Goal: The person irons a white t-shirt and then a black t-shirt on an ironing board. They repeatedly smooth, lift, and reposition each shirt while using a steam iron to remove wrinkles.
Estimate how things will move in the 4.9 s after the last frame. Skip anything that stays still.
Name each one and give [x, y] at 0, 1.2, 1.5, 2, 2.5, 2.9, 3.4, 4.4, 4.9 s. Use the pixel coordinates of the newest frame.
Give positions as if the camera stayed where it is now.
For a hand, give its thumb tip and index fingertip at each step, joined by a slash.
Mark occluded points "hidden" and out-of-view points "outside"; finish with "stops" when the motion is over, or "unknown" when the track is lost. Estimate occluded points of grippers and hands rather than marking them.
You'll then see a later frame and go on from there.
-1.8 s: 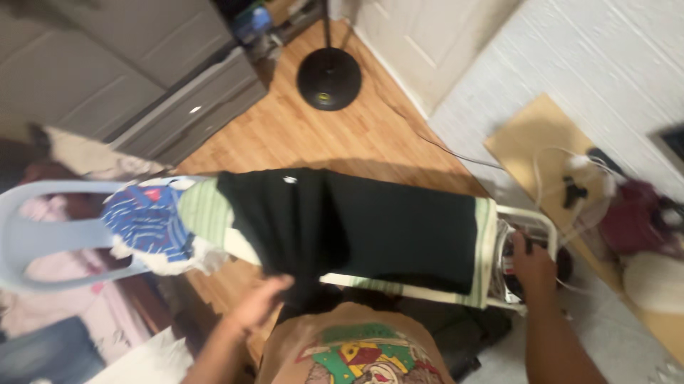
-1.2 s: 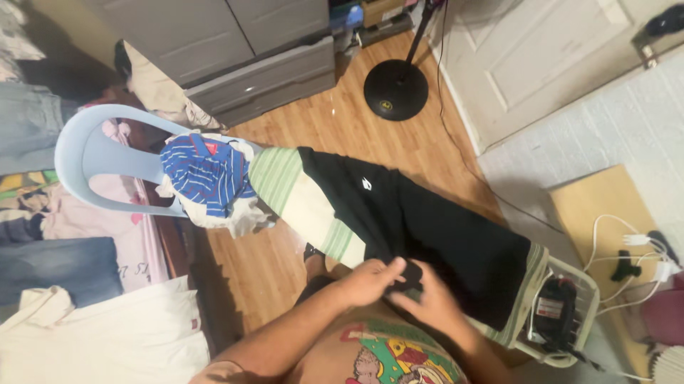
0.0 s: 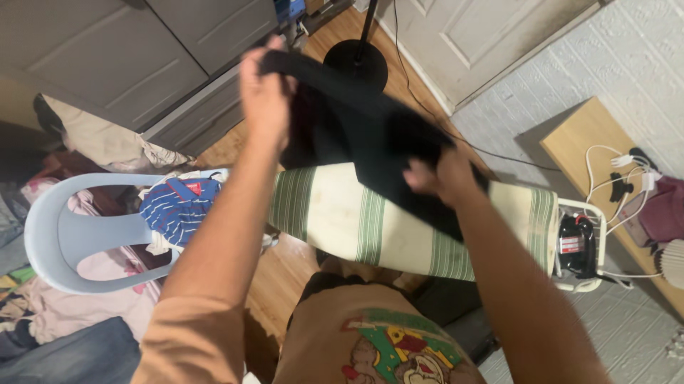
black t-shirt with white logo: [374, 137] [386, 209] [382, 214] [382, 215] [373, 219] [371, 214] [372, 206] stops
steam iron: [575, 245] [575, 245] [575, 245] [565, 238] [568, 255] [462, 252] [450, 251] [480, 236] [451, 220]
left hand: [278, 64]/[279, 57] [387, 260]/[386, 258] [390, 282]/[388, 273] [373, 283]/[376, 269] [371, 280]/[378, 273] [389, 255]/[384, 245] [377, 242]/[370, 213] stops
right hand: [438, 140]/[427, 141] [502, 218]/[505, 204] [505, 242]/[516, 229] [563, 235]/[581, 229] [576, 223]/[574, 238] [467, 236]/[474, 246] [453, 236]/[452, 246] [485, 219]/[488, 227] [455, 199]/[459, 209]

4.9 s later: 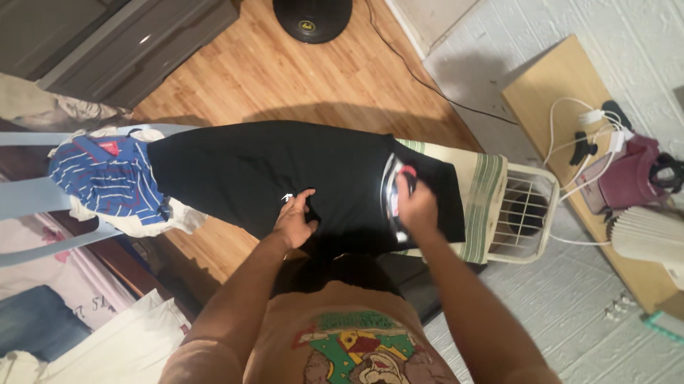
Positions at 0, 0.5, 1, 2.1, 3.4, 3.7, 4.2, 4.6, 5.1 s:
black t-shirt with white logo: [310, 181] [316, 182] [318, 186] [297, 185] [292, 186] [292, 186] [290, 179] [299, 187] [301, 189]
steam iron: [399, 197] [399, 205] [406, 233] [422, 216] [387, 182] [375, 236] [384, 179] [458, 236] [522, 237]
left hand: [315, 225]/[312, 191] [317, 225]/[317, 191] [319, 226]/[316, 194] [303, 223]/[298, 195] [301, 223]/[296, 195] [300, 223]/[294, 195] [299, 221]/[293, 192] [344, 276]/[339, 273] [338, 258]/[338, 251]
right hand: [399, 176]/[406, 186] [402, 186]/[408, 198] [401, 225]/[407, 220] [422, 203]/[429, 208] [385, 157]/[400, 170] [374, 234]/[382, 231] [380, 160]/[395, 173] [470, 215]/[475, 221] [536, 206]/[532, 219]

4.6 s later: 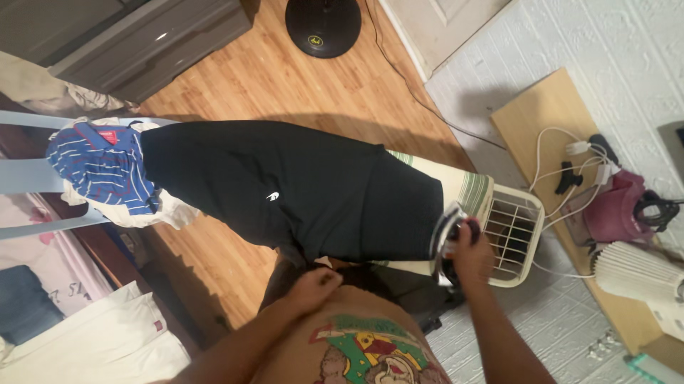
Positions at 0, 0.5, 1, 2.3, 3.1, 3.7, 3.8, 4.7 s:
black t-shirt with white logo: [299, 190] [301, 192] [256, 186] [368, 177] [376, 174] [366, 210] [367, 210] [336, 196]
steam iron: [453, 243] [515, 248] [542, 232] [542, 232] [542, 232] [542, 232] [542, 232] [509, 238]
left hand: [339, 280]/[334, 278] [334, 261]/[334, 255] [250, 264]/[251, 239] [223, 157]/[236, 154] [222, 162]/[228, 177] [220, 245]/[226, 250] [224, 242]/[231, 247] [193, 191]/[167, 183]
right hand: [465, 224]/[471, 231] [530, 219]/[526, 232] [429, 187]/[431, 197] [509, 224]/[505, 205] [529, 214]/[518, 198] [487, 287]/[477, 279] [480, 286]/[475, 283] [499, 223]/[516, 216]

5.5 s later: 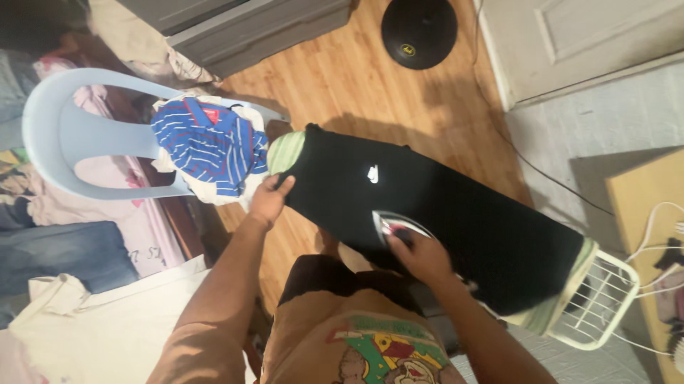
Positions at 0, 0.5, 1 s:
black t-shirt with white logo: [427, 213] [436, 224] [433, 219]
steam iron: [404, 236] [366, 213] [420, 244]
right hand: [392, 240]/[403, 235] [346, 215]/[360, 212] [409, 245]/[415, 242]

